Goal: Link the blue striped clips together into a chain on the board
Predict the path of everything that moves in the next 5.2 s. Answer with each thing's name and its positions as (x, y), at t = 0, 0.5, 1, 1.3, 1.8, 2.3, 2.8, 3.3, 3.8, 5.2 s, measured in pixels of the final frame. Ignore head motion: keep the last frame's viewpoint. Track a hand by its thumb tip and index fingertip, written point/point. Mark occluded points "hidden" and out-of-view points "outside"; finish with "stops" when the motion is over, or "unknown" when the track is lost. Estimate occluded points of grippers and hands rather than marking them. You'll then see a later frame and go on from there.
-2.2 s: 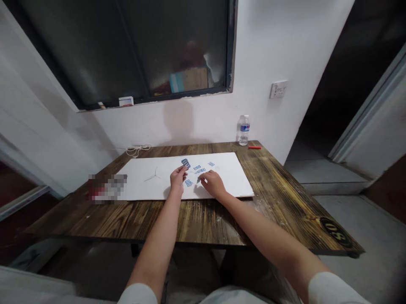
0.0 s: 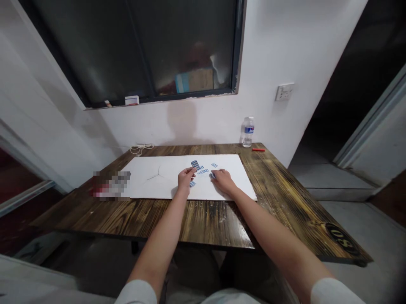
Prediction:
stack of blue striped clips: (195, 165) (195, 165) (197, 166) (201, 168) (206, 172) (207, 171) (187, 162) (186, 162) (187, 161) (206, 171)
blue striped clip: hidden hidden hidden hidden hidden hidden hidden hidden (203, 187) (208, 171)
left hand: (197, 168)/(194, 169) (197, 168)/(195, 169) (199, 169)/(197, 170) (203, 171)/(199, 172) (210, 177)/(206, 177) (208, 175)/(205, 175) (188, 164)/(186, 165) (188, 164)/(186, 165) (188, 164)/(186, 165) (207, 174)/(205, 173)
right hand: (212, 180)/(211, 172) (213, 178)/(211, 172) (214, 175)/(212, 176) (212, 173)/(213, 166) (210, 176)/(212, 167) (209, 174)/(212, 166) (192, 204)/(189, 187) (197, 187)/(202, 191) (200, 191)/(200, 184) (210, 169)/(212, 170)

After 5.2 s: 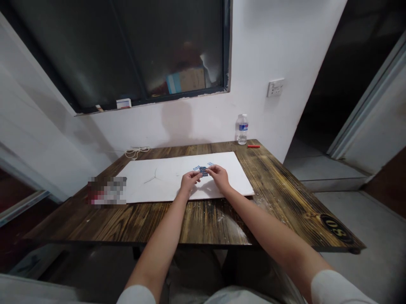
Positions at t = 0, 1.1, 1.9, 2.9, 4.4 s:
stack of blue striped clips: (202, 171) (186, 164) stops
blue striped clip: (189, 184) (189, 184) (196, 188) (203, 188) (206, 187)
left hand: (203, 174)/(201, 174) (188, 166)/(185, 167) stops
right hand: (206, 169)/(208, 170) (192, 189)/(190, 180) (195, 188)/(200, 190) (202, 191)/(203, 187) (206, 189)/(208, 187)

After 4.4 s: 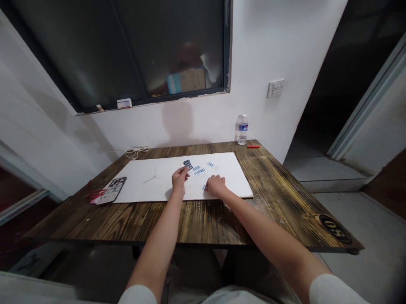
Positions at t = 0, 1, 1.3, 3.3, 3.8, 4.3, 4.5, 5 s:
stack of blue striped clips: (188, 165) (193, 167) (199, 169) (193, 167) stops
blue striped clip: (206, 187) (202, 175) (203, 170) hidden hidden hidden hidden hidden
left hand: (189, 168)/(186, 168) (194, 170)/(192, 170) (201, 173)/(198, 173) (194, 170)/(192, 171) stops
right hand: (205, 189)/(208, 187) (201, 175)/(202, 177) (204, 170)/(206, 172) (210, 166)/(213, 165) unknown

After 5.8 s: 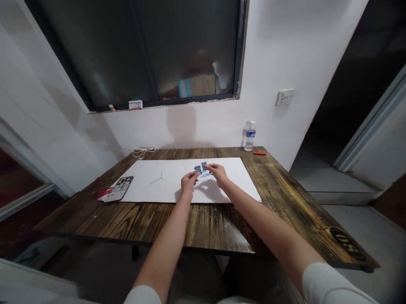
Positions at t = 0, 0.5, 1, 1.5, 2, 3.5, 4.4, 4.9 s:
right hand: (204, 166)/(205, 167) (204, 171)/(208, 174) (211, 178)/(209, 174) (212, 181)/(209, 178) (213, 181)/(211, 181) (211, 181)/(209, 180) (207, 173)/(208, 174) (214, 168)/(211, 170)

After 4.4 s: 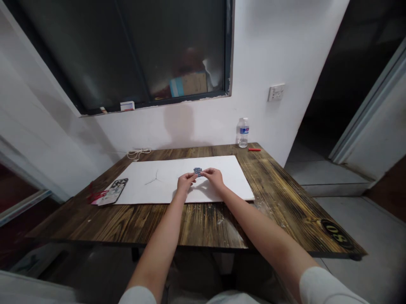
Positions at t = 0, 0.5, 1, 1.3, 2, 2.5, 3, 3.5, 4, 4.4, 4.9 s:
stack of blue striped clips: (197, 171) (193, 169) (189, 168) (190, 168) (190, 169) (195, 170) (198, 172) (195, 170) (190, 168) stops
blue striped clip: hidden hidden (218, 172) (217, 173) (217, 169) (204, 172) (200, 172) hidden hidden hidden hidden
right hand: (200, 172)/(202, 173) (207, 167)/(205, 169) (221, 174)/(218, 169) (220, 173)/(217, 171) (219, 168)/(217, 165) (206, 168)/(206, 168) (203, 169)/(204, 170) (202, 169)/(202, 169) (202, 183)/(199, 179) (203, 183)/(201, 183) (203, 182)/(199, 180)

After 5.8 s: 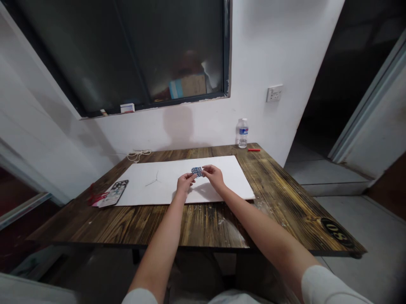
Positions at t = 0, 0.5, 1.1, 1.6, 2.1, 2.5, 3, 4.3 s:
stack of blue striped clips: (195, 171) (197, 172) (197, 173) (188, 169) stops
left hand: (197, 174)/(194, 175) (200, 176)/(197, 177) (199, 174)/(197, 174) (190, 171)/(187, 171) stops
right hand: (201, 171)/(202, 168) (200, 172)/(200, 169) (199, 173)/(200, 174) (204, 176)/(201, 169) (202, 182)/(199, 181) (203, 182)/(201, 181) (204, 183)/(205, 185) (204, 177)/(204, 177)

